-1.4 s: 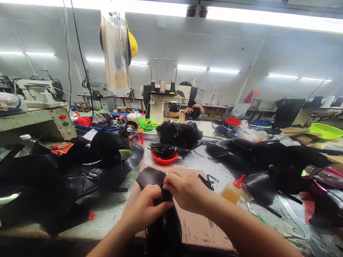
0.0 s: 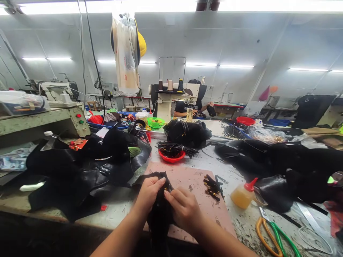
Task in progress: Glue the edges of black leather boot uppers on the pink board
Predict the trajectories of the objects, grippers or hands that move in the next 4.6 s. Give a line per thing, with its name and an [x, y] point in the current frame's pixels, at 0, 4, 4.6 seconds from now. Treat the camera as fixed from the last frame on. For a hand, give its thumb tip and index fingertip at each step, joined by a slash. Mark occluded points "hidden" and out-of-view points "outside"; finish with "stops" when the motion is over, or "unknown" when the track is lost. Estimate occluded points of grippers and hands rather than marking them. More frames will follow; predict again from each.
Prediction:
black leather boot upper: [160, 208] [179, 197] [180, 208]
gold zipper slider with black pull tab: hidden [199, 163] [192, 187]
right hand: [170, 199]/[163, 196] [194, 166]/[195, 165] [200, 193]/[192, 179]

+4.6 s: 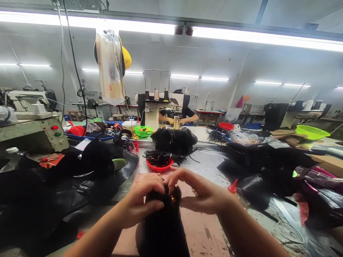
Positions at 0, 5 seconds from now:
left hand: [164, 204]/[163, 200] [137, 238]/[135, 207]
right hand: [181, 205]/[173, 191] [184, 215]/[179, 190]

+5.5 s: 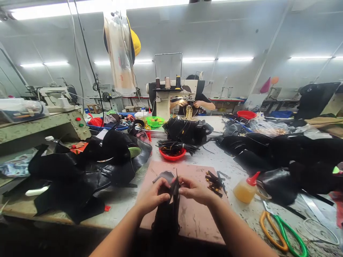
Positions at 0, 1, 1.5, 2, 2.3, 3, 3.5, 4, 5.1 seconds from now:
black leather boot upper: [167, 212] [177, 203] [174, 206] [175, 208] [176, 206] [180, 201] [180, 202] [185, 208] [181, 210]
gold zipper slider with black pull tab: hidden hidden hidden hidden hidden [209, 176] [200, 164] [189, 173] [197, 182]
left hand: [170, 194]/[172, 190] [178, 181]/[172, 185] [179, 187]/[176, 191] [179, 187]/[177, 189] [180, 186]/[178, 190] [185, 183]/[183, 186] [187, 184]/[185, 188] [192, 188]/[191, 193] [191, 186]/[189, 190]
right hand: [178, 191]/[178, 190] [184, 189]/[185, 190] [182, 196]/[181, 196] [181, 198]/[180, 197] [181, 197]/[180, 197] [204, 167]/[205, 166] [199, 164]/[198, 163] [189, 173]/[187, 173] [186, 189]/[192, 183]

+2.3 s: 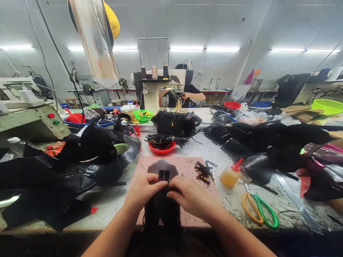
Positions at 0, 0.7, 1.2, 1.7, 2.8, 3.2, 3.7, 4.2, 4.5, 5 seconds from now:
black leather boot upper: [163, 203] [168, 197] [167, 199] [172, 205] [168, 207] [166, 208] [167, 205] [163, 205] [159, 202] [155, 205]
gold zipper slider with black pull tab: hidden [197, 168] [187, 158] [175, 169] [183, 177] [178, 186] [178, 192] [178, 198] [166, 193] hidden
left hand: [167, 183]/[165, 186] [171, 179]/[171, 181] [174, 180]/[173, 183] [179, 183]/[178, 189] [178, 182]/[176, 186] [176, 184]/[176, 186] [174, 178]/[174, 183] [174, 193]/[172, 196] [168, 183]/[171, 190] [165, 171]/[160, 180]
right hand: [169, 193]/[168, 193] [192, 160]/[193, 158] [187, 157]/[186, 157] [175, 169]/[173, 169] [171, 186]/[178, 179] [171, 174]/[171, 178] [171, 173]/[172, 177] [175, 171]/[173, 167] [170, 201]/[168, 176] [162, 196]/[161, 198]

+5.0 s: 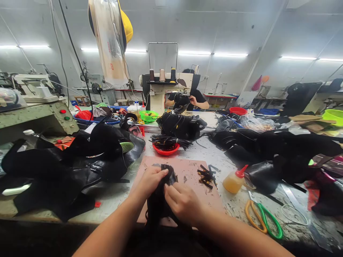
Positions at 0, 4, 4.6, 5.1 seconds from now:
black leather boot upper: [160, 202] [178, 185] [181, 184] [170, 169]
gold zipper slider with black pull tab: hidden [207, 152] [218, 157] hidden
left hand: [171, 170]/[165, 179] [160, 187]/[174, 188] [175, 200]/[173, 181] [153, 170]/[143, 184]
right hand: [167, 194]/[165, 197] [201, 152]/[204, 157] [202, 158]/[204, 161] [195, 193]/[189, 203]

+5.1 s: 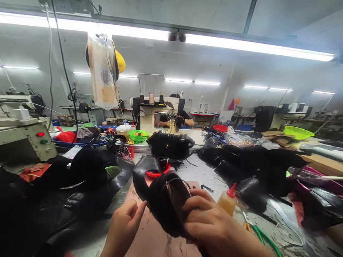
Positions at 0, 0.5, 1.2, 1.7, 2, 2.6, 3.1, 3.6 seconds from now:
black leather boot upper: [162, 200] [163, 229] [171, 236] [176, 225] [173, 223] [172, 215] [179, 226] [179, 230]
left hand: [144, 202]/[132, 222] [169, 204]/[168, 209] [165, 213]/[167, 217] [175, 242]/[168, 250] [187, 243]/[177, 247] [188, 226]/[184, 217] [183, 200]/[190, 205] [179, 200]/[189, 203]
right hand: [190, 228]/[185, 243] outside [179, 228]/[182, 231] [187, 210]/[187, 218] [182, 211]/[185, 217] [189, 215]/[193, 214] [196, 211]/[193, 212] [200, 219]/[193, 212]

